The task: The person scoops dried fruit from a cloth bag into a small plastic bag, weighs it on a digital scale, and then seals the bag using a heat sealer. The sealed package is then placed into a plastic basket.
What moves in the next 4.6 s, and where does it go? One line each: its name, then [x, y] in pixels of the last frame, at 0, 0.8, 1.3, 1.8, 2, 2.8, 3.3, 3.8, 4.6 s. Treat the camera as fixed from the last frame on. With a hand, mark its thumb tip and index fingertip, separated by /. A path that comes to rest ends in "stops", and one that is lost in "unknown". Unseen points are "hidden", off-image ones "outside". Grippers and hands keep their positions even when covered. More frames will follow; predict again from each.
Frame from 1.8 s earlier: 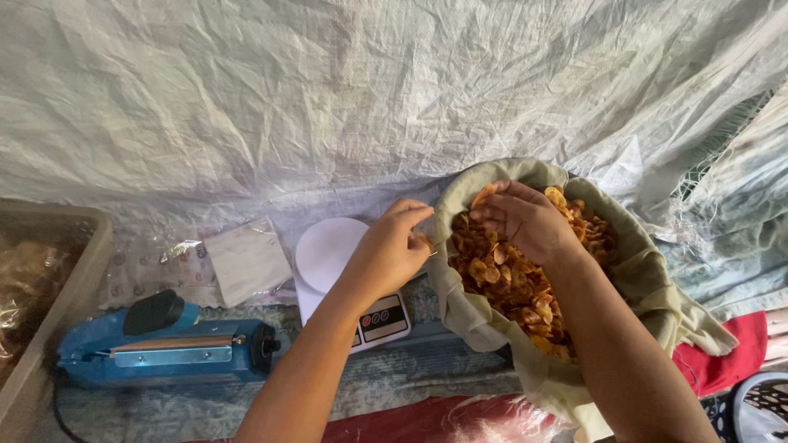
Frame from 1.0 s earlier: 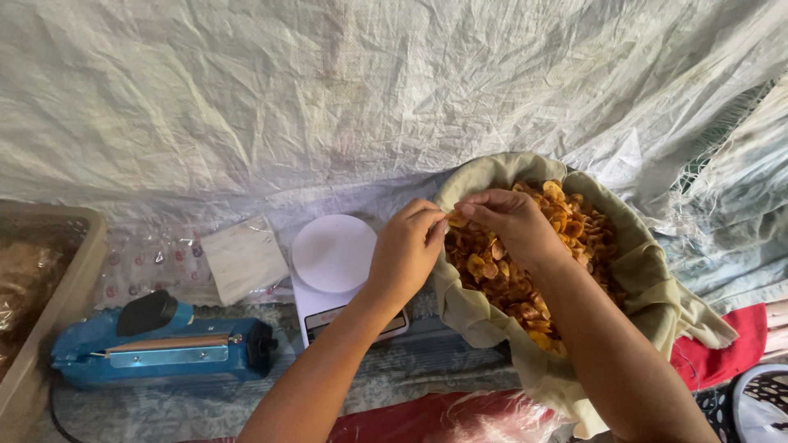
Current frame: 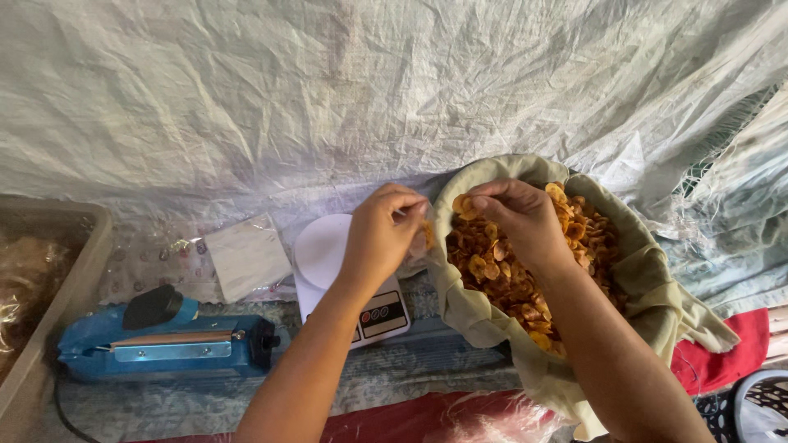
small clear plastic bag: [421, 237] [417, 248] [406, 249] [369, 213] [341, 202] [335, 243] [338, 250] stops
handful of dried fruit chips: [465, 207] [430, 228] hidden hidden hidden hidden hidden hidden hidden
left hand: [425, 208]/[426, 204] [416, 224]/[421, 205] [393, 225]/[402, 222] [338, 199]/[333, 190] [322, 210]/[314, 193] [333, 265]/[337, 259] [318, 258]/[328, 248] [310, 260]/[316, 240] [305, 276]/[311, 261]
right hand: [479, 202]/[472, 197] [438, 222]/[434, 209] [426, 236]/[425, 228] [395, 207]/[398, 201] [392, 217]/[366, 188] [444, 204]/[429, 191] [499, 225]/[499, 220] [502, 232]/[498, 227] [413, 268]/[406, 262]

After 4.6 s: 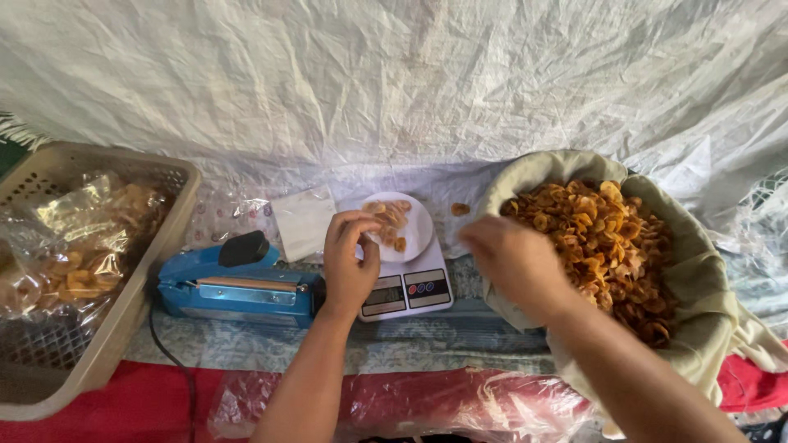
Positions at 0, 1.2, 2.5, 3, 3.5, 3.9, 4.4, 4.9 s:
dried fruit chip: hidden hidden hidden hidden hidden [523, 233] [402, 236] [402, 236]
right hand: [469, 244]/[462, 238] [427, 252]/[425, 240] [517, 261]/[515, 254] [445, 226]/[437, 215] [515, 264]/[513, 250] [534, 235]/[530, 229] [420, 241]/[419, 227] [478, 240]/[474, 231]

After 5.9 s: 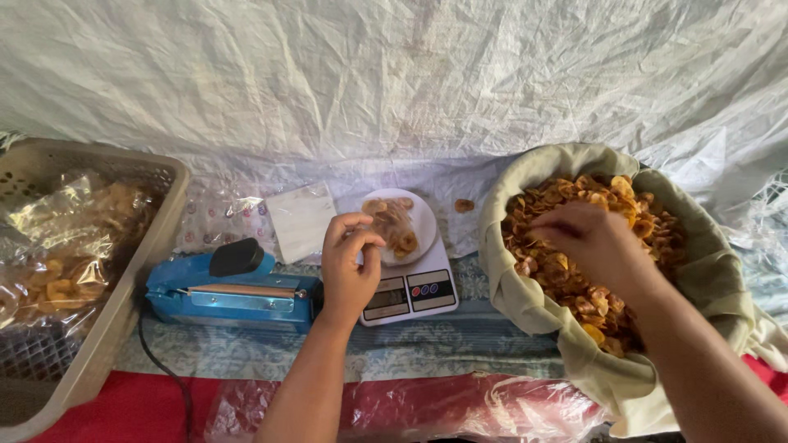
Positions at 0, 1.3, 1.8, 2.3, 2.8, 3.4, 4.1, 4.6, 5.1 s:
small clear plastic bag: [392, 225] [391, 223] [405, 221] [429, 243] [448, 268] [430, 263] [431, 241] [423, 199] [406, 211]
left hand: [371, 241]/[379, 243] [392, 270]/[409, 259] [378, 253]/[380, 234] [382, 259]/[391, 247] [392, 292]/[408, 277] [406, 268]/[395, 263] [419, 225]/[412, 210] [399, 171]/[386, 142] [374, 181]/[390, 178]
right hand: [536, 241]/[531, 232] [455, 291]/[423, 252] [450, 256]/[444, 237] [474, 242]/[468, 234] [472, 254]/[458, 244] [470, 271]/[473, 258] [472, 222]/[465, 206] [456, 176]/[442, 175] [433, 189]/[425, 185]

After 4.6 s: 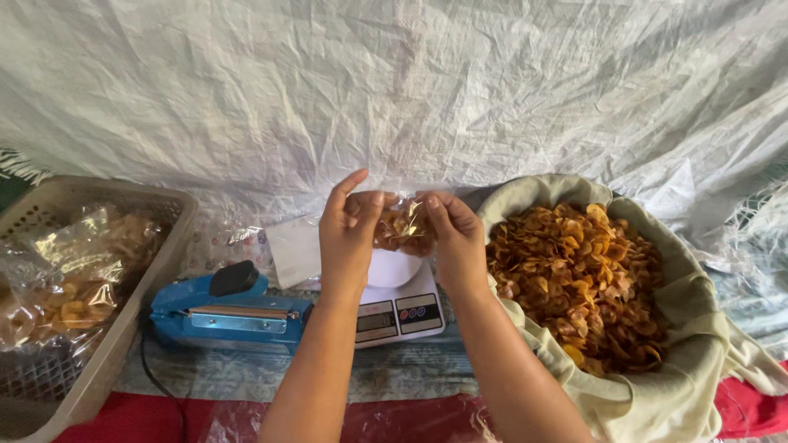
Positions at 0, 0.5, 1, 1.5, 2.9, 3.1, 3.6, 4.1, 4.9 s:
small clear plastic bag: [403, 223] [391, 235] [409, 227] [389, 226] [389, 245] [393, 240] [382, 252] [288, 265] [220, 321]
left hand: [379, 198]/[369, 173] [361, 208]/[377, 205] [381, 215]/[387, 216] [358, 212]/[371, 211] [364, 214]/[364, 211] [369, 218]/[373, 209] [355, 216]/[361, 215] [260, 314]/[260, 296] [233, 336]/[214, 323]
right hand: [431, 203]/[420, 201] [415, 215]/[408, 211] [442, 210]/[433, 209] [426, 216]/[416, 207] [417, 223]/[403, 219] [421, 220]/[409, 218] [412, 221]/[400, 216] [292, 258]/[275, 239] [256, 344]/[224, 324]

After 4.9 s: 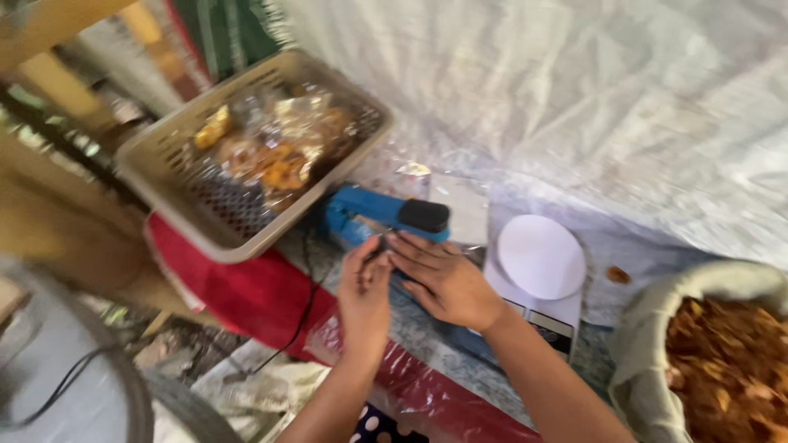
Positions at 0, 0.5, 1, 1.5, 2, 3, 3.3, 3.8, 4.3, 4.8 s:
small clear plastic bag: [384, 246] [375, 257] [372, 253] [398, 249] [391, 228] [394, 227] [394, 226] [395, 222] [404, 251] [400, 226]
blue heat sealer lever with black grip: [394, 209] [394, 209] [394, 209] [382, 215] [381, 227] [383, 230] [383, 230] [385, 229] [381, 217] [381, 225]
left hand: [385, 264]/[375, 243] [392, 263]/[372, 241] [391, 267]/[360, 232] [397, 268]/[356, 235] [397, 269]/[353, 235] [395, 263]/[375, 246] [397, 264]/[379, 247] [398, 264]/[379, 244] [395, 263]/[371, 236] [398, 265]/[364, 235]
right hand: [408, 285]/[391, 253] [399, 255]/[380, 224] [392, 259]/[375, 225] [427, 243]/[419, 208] [426, 268]/[413, 241] [431, 276]/[417, 251] [431, 278]/[417, 252] [432, 278]/[416, 250] [423, 242]/[402, 216] [427, 273]/[408, 239]

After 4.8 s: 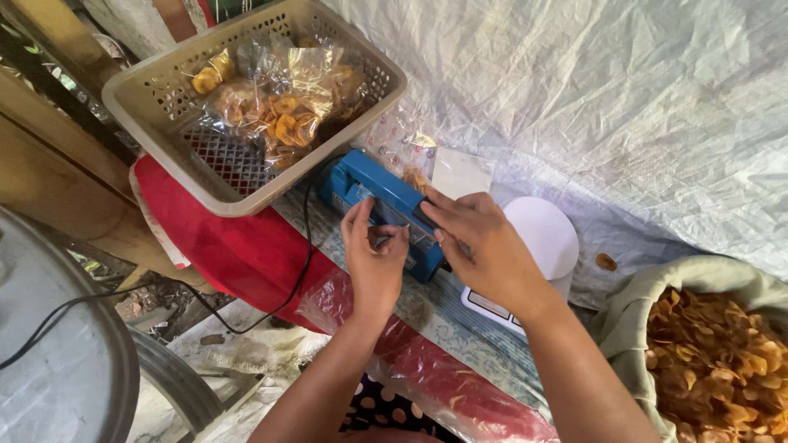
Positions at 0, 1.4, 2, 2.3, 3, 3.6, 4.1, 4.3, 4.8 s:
small clear plastic bag: [410, 192] [414, 192] [413, 191] [427, 220] [571, 239] [567, 249] [559, 246] [576, 243] [568, 254]
left hand: [404, 232]/[372, 198] [399, 224]/[406, 232] [401, 223]/[404, 233] [420, 212]/[423, 225] [582, 225]/[562, 177] [566, 235]/[568, 228] [553, 217]/[561, 221] [564, 239]/[569, 226] [566, 238]/[571, 230]
right hand: [441, 240]/[425, 203] [439, 242]/[427, 216] [441, 243]/[428, 212] [464, 211]/[466, 160] [570, 248]/[565, 227] [576, 246]/[563, 231] [566, 256]/[561, 234] [582, 253]/[576, 235] [586, 252]/[575, 237]

